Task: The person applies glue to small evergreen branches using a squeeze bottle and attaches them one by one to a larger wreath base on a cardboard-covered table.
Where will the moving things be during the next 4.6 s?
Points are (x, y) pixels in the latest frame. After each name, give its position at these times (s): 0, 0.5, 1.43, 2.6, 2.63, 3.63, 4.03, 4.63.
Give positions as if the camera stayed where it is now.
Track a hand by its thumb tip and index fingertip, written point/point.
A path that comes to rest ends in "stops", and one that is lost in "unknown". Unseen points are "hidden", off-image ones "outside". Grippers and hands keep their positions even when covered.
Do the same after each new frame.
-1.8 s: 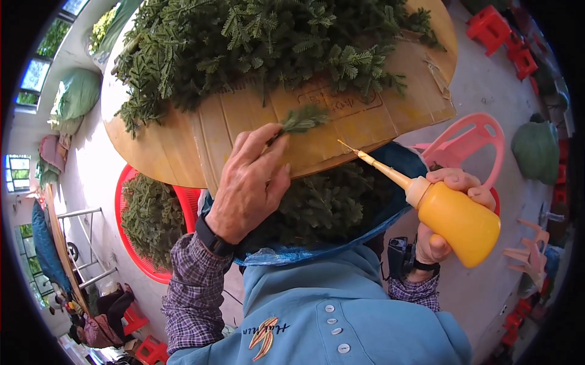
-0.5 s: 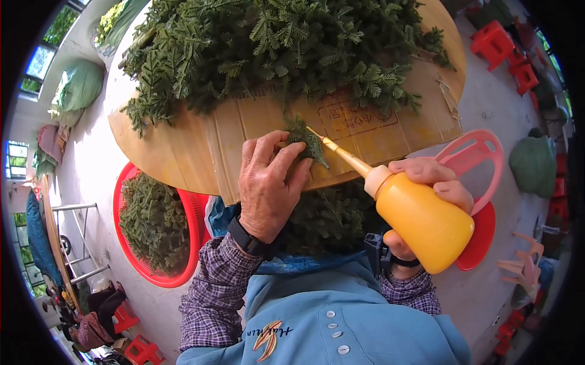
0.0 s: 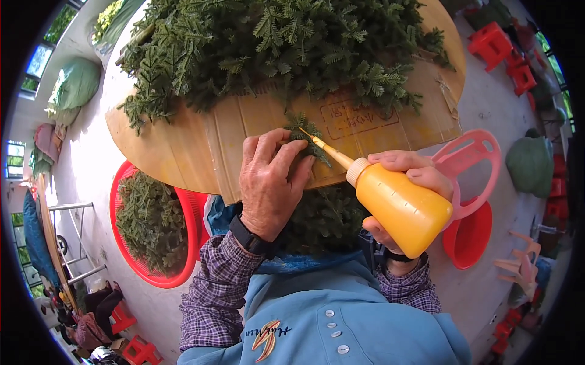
yellow squeeze bottle with long nozzle: (399, 205) (412, 225) (456, 255) (447, 225) (447, 226) (410, 234) (376, 219) (381, 233)
small evergreen sprig: (307, 137) (308, 137) (337, 191) hidden hidden hidden hidden hidden
small evergreen sprig: hidden hidden hidden (282, 134) (282, 134) (302, 132) (299, 131) (305, 133)
left hand: (303, 159)/(301, 143) (305, 158)/(302, 144) (311, 189)/(313, 172) (296, 200)/(297, 169) (297, 200)/(299, 169) (299, 156)/(290, 121) (302, 158)/(282, 114) (302, 158)/(291, 123)
right hand: (353, 224)/(414, 174) (368, 244)/(426, 198) (420, 280)/(473, 228) (414, 256)/(465, 194) (414, 257)/(465, 194) (360, 255)/(430, 206) (327, 238)/(391, 190) (333, 244)/(396, 208)

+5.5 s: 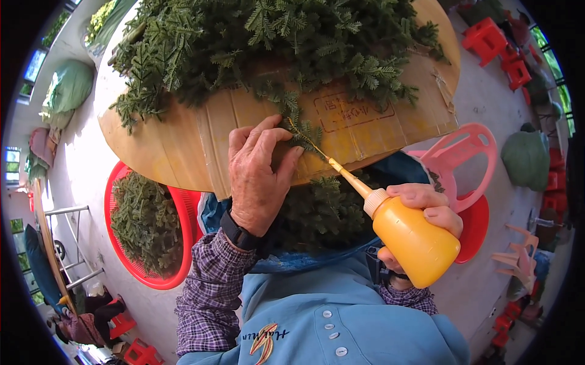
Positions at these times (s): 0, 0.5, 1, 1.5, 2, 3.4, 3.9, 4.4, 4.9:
yellow squeeze bottle with long nozzle: (411, 237) (421, 259) (441, 242) (442, 232) (440, 234) (348, 224) (341, 223) (355, 233) (369, 242)
small evergreen sprig: (274, 92) (274, 92) (274, 92) (274, 92) (256, 119) (267, 125) (269, 126) stops
left hand: (294, 151)/(287, 135) (285, 147)/(280, 138) (264, 129)/(273, 99) (258, 128)/(269, 91) (251, 150)/(244, 116) (281, 151)/(264, 128) stops
right hand: (366, 254)/(429, 216) (382, 280)/(437, 238) (403, 280)/(450, 218) (405, 270)/(448, 207) (411, 269)/(448, 210) (299, 233)/(361, 197) (297, 232)/(353, 199) unknown

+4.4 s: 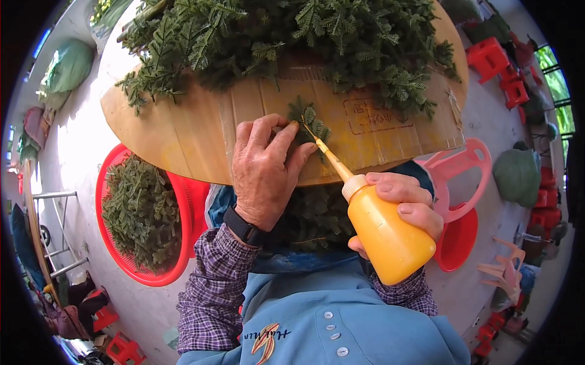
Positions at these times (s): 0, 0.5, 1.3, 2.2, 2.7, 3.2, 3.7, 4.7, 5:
yellow squeeze bottle with long nozzle: (392, 232) (401, 241) hidden (405, 252) (421, 258) (467, 225) (460, 221) (444, 189) (444, 217)
small evergreen sprig: hidden hidden hidden hidden hidden hidden (292, 72) (314, 110) (317, 111)
left hand: (303, 147)/(293, 125) (304, 147)/(292, 125) (301, 145)/(290, 127) (301, 145)/(292, 129) (302, 141)/(293, 132) (327, 121)/(320, 95) (287, 96)/(292, 90) (295, 128)/(300, 82) (293, 126)/(299, 92)

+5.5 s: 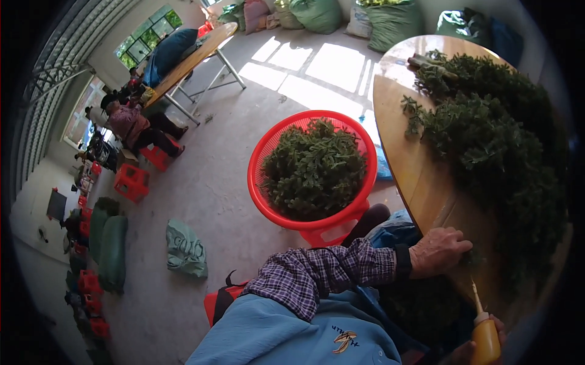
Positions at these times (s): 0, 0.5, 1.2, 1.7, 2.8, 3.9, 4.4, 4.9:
yellow squeeze bottle with long nozzle: (486, 341) (476, 352) (501, 310) (515, 285) (483, 349) (475, 314) (469, 324) (464, 330)
small evergreen sprig: (472, 256) (459, 237) (463, 231) hidden (459, 245) stops
left hand: (454, 251)/(464, 241) (447, 237)/(455, 226) (451, 237)/(464, 222) (482, 232)/(492, 214) (452, 249)/(462, 236) stops
right hand: (458, 334)/(494, 317) (451, 355)/(493, 343) (479, 315)/(515, 300) (505, 290)/(523, 266) (452, 353)/(501, 341) (450, 307)/(490, 307) (442, 317)/(485, 316) (439, 320)/(480, 322)

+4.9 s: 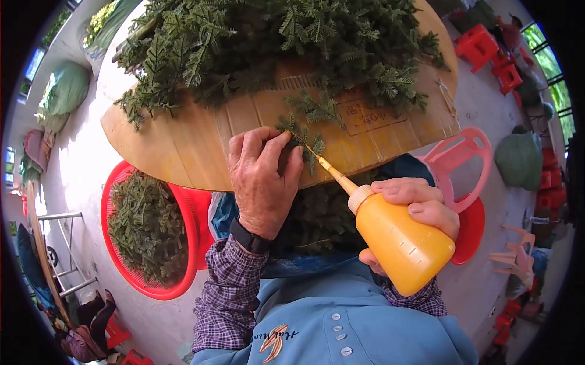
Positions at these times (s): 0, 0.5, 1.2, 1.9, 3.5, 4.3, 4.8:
yellow squeeze bottle with long nozzle: (401, 239) (401, 255) (428, 256) (455, 140) (436, 155) (425, 133) (425, 118)
small evergreen sprig: (316, 109) (316, 109) (316, 109) hidden (321, 121) (314, 118) hidden
left hand: (293, 151)/(286, 135) (295, 149)/(286, 139) (293, 148)/(286, 139) (335, 159)/(325, 145) (316, 174)/(315, 134) (317, 177)/(310, 136) unknown
right hand: (351, 258)/(415, 211) (346, 270)/(411, 225) (379, 281)/(442, 228) (432, 152)/(445, 141) (407, 199)/(440, 123) (394, 183)/(423, 100) (400, 167)/(423, 85)

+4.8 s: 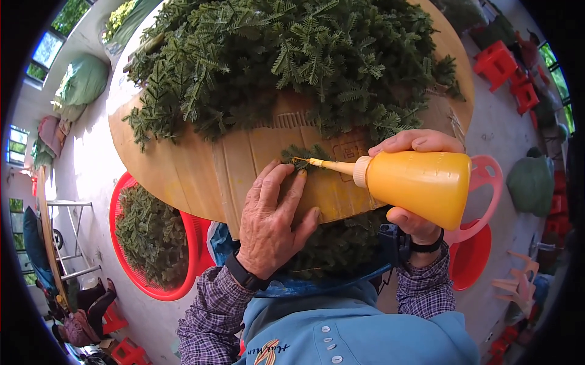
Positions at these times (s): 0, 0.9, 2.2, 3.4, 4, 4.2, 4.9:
yellow squeeze bottle with long nozzle: (417, 182) (446, 183) (455, 204) (466, 242) (460, 238) (462, 242) (460, 247)
small evergreen sprig: hidden hidden hidden hidden (261, 136) (283, 163) (258, 167)
small evergreen sprig: hidden hidden hidden hidden (268, 110) (302, 143) (294, 153)
right hand: (380, 233)/(422, 142) (425, 221)/(447, 145) (438, 240)/(461, 176) (455, 269)/(474, 208) (446, 268)/(468, 205) (447, 269)/(471, 208) (442, 280)/(470, 212)

